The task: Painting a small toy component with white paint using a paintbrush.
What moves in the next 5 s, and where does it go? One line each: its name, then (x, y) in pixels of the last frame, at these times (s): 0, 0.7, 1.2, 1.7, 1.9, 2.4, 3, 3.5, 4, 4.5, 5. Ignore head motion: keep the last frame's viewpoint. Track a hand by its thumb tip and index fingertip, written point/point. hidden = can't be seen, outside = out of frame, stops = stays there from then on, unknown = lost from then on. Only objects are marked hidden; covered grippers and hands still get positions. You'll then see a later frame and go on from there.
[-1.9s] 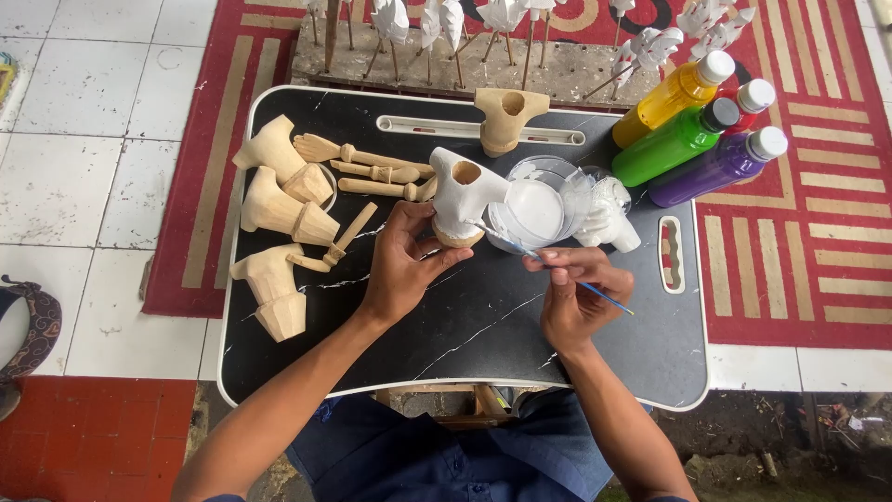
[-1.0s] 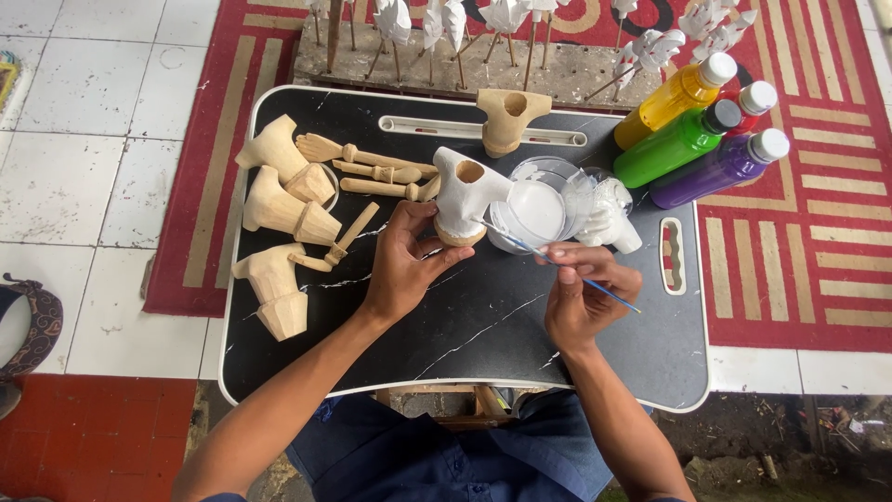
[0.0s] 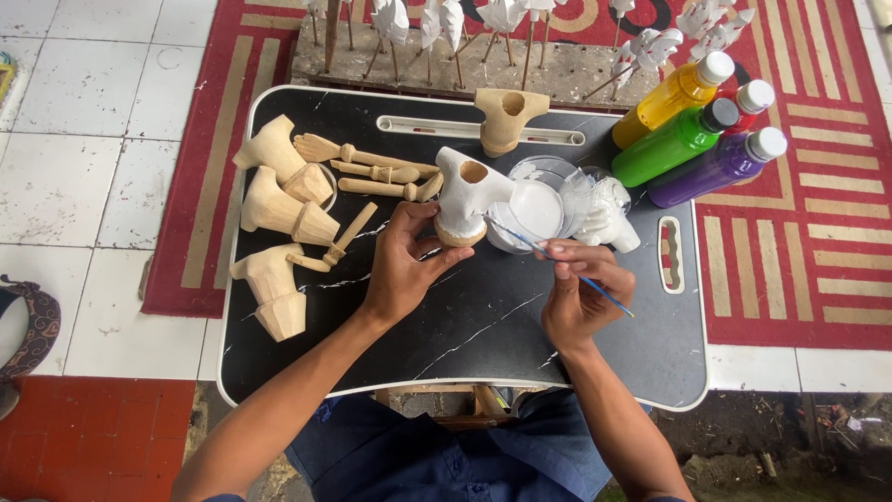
right hand: (562, 262)/(576, 271) (568, 269)/(582, 277) (574, 266)/(582, 273) (577, 270)/(588, 273) (559, 265)/(571, 271) (562, 264)/(572, 267) (556, 271)/(567, 275) (550, 273)/(560, 276) (563, 265)/(570, 269) (554, 274)/(563, 279) (545, 273)/(554, 276)

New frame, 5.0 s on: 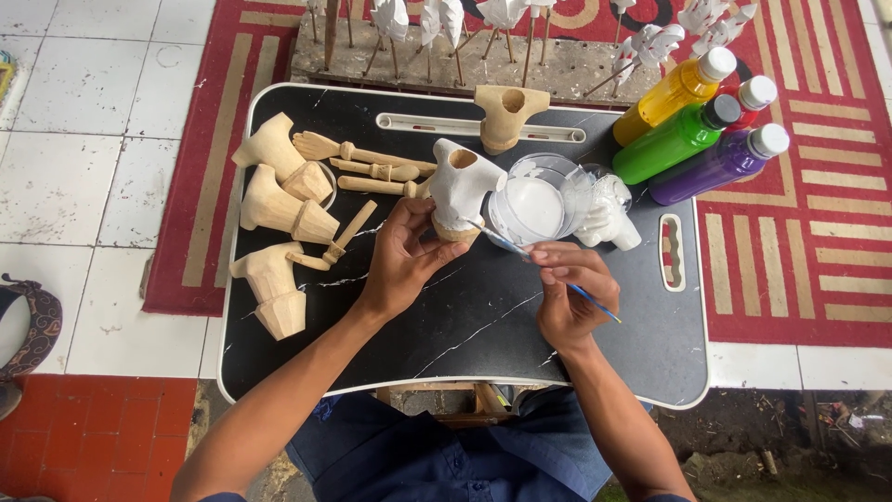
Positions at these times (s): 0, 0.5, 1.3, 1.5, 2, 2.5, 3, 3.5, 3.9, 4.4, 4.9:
thin blue paintbrush: (545, 269) (551, 266) (547, 270) (538, 279) (545, 276) (577, 258) (587, 255) (582, 247) (550, 255) (547, 255) (559, 259)
right hand: (546, 271)/(554, 274) (553, 266)/(559, 269) (552, 274)/(561, 279) (537, 281)/(543, 287) (545, 277)/(561, 282) (596, 265)/(617, 272) (596, 267)/(629, 268) (588, 251)/(618, 256) (553, 257)/(574, 267) (546, 255)/(566, 265) (554, 258)/(570, 268)

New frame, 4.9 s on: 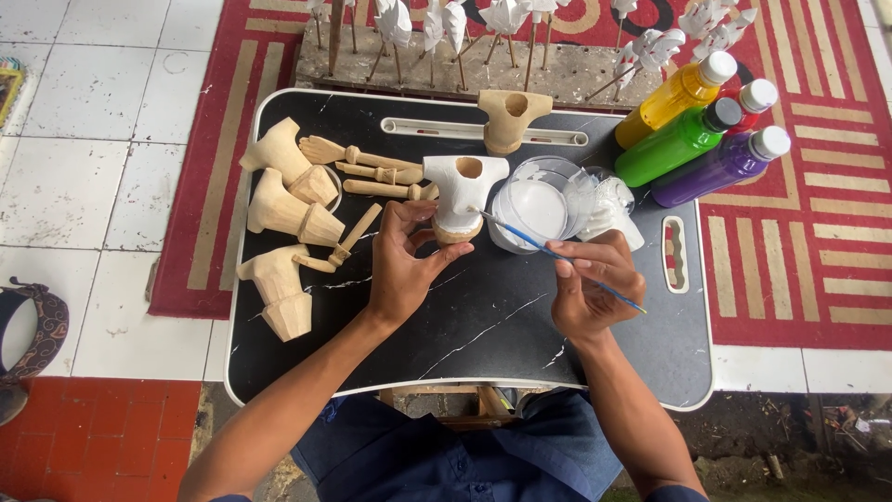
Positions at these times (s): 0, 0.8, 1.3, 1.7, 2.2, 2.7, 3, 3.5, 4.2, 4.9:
thin blue paintbrush: (562, 261) (555, 267) (550, 271) (547, 272) (555, 267) (560, 269) (545, 268) (547, 264) (536, 266) (559, 261)
right hand: (557, 259)/(573, 269) (554, 267)/(560, 280) (548, 272)/(555, 283) (544, 273)/(551, 283) (553, 266)/(560, 279) (557, 269)/(560, 285) (542, 266)/(558, 276) (546, 262)/(559, 274) (537, 268)/(552, 279) (557, 261)/(571, 270)

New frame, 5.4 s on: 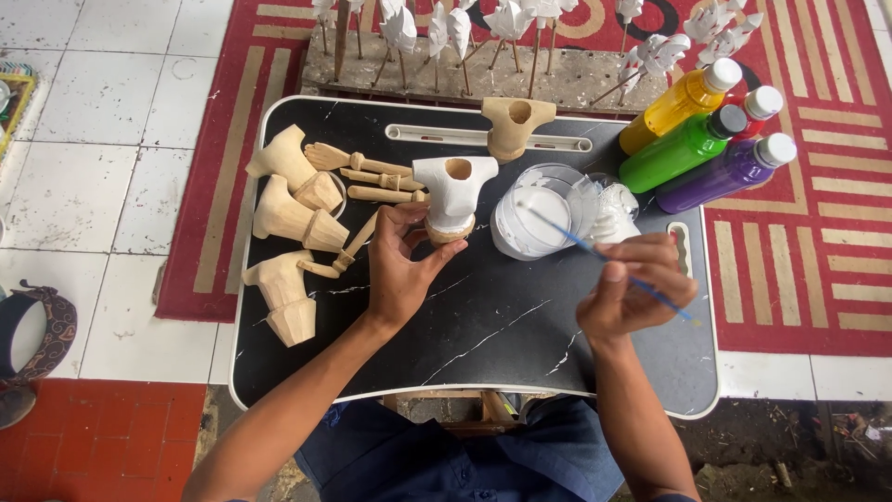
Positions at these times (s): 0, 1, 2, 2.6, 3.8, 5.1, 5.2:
thin blue paintbrush: (604, 259) (588, 226) (636, 229) (603, 256) (568, 265) stops
right hand: (612, 263)/(625, 268) (578, 215)/(588, 227) (647, 215)/(650, 224) (633, 266)/(636, 265) (577, 267)/(588, 272) (583, 270)/(594, 275) (578, 262)/(588, 270)

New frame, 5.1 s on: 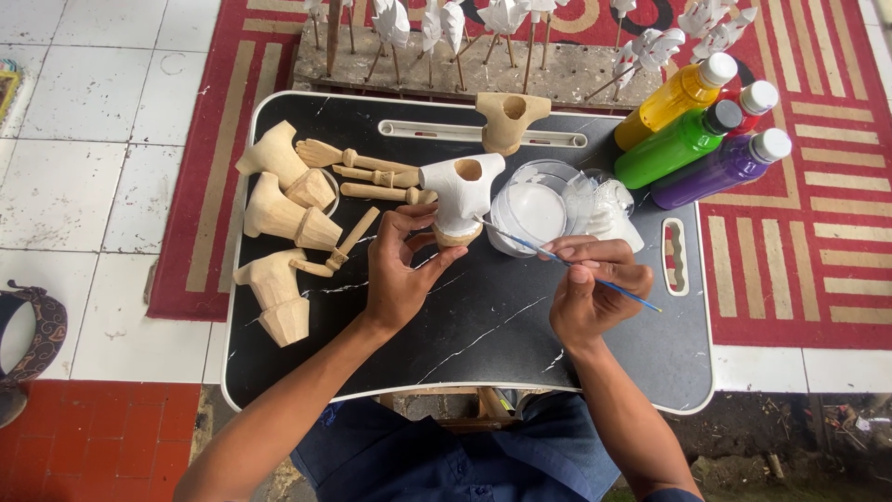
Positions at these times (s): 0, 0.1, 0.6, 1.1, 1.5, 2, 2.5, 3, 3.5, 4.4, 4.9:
right hand: (578, 267)/(589, 272) (573, 259)/(583, 267) (585, 257)/(592, 263) (592, 256)/(598, 259) (596, 255)/(602, 257) (575, 265)/(584, 268) (577, 260)/(586, 263) (581, 264)/(588, 266) (588, 264)/(597, 268) (573, 270)/(582, 274) (581, 266)/(589, 271)

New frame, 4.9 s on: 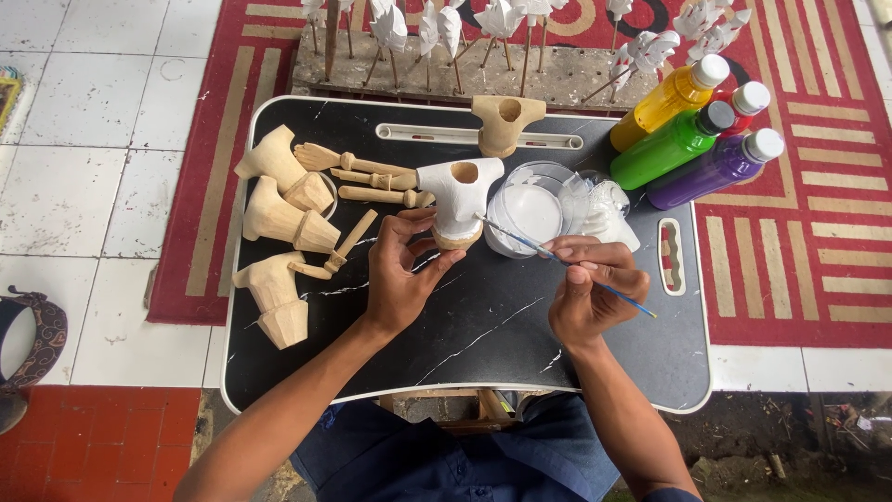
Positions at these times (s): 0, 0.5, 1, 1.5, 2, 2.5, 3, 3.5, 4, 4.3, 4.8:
thin blue paintbrush: (564, 264) (561, 266) (561, 266) (574, 261) (571, 266) (568, 270) (559, 272) (555, 273) (542, 284) (533, 285) (555, 273)
right hand: (577, 266)/(586, 271) (571, 267)/(580, 274) (574, 270)/(583, 274) (587, 261)/(596, 268) (585, 270)/(594, 274) (583, 277)/(593, 279) (569, 277)/(580, 280) (564, 277)/(573, 280) (535, 293)/(550, 297) (527, 296)/(540, 298) (563, 279)/(567, 280)

